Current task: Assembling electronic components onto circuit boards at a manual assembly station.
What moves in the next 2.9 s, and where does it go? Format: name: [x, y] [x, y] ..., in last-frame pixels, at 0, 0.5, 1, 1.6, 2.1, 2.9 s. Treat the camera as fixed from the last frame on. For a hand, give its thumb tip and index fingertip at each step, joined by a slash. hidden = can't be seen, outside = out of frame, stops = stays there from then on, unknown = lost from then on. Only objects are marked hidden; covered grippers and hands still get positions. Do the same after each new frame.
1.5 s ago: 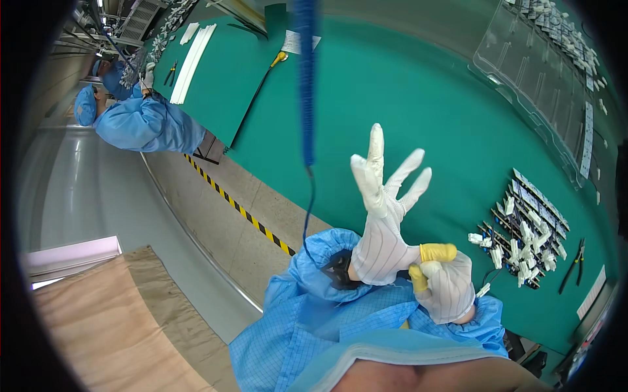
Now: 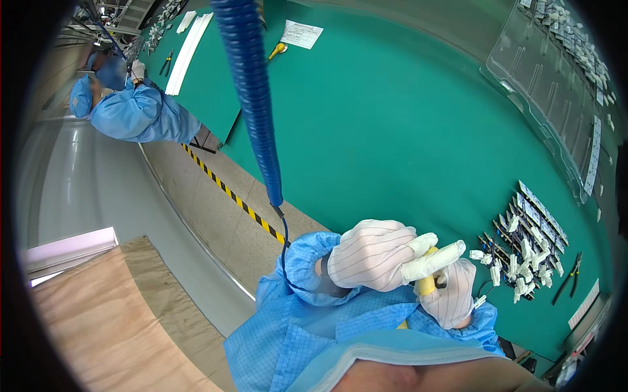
left hand: [417, 258]/[443, 242] [421, 249]/[445, 232] [423, 260]/[439, 232] [461, 338]/[496, 267] [426, 384]/[503, 296] [450, 371]/[497, 326]
right hand: [417, 278]/[430, 262] [421, 269]/[431, 257] [422, 280]/[426, 278] [443, 332]/[450, 312] [440, 343]/[454, 340] outside/[519, 379]

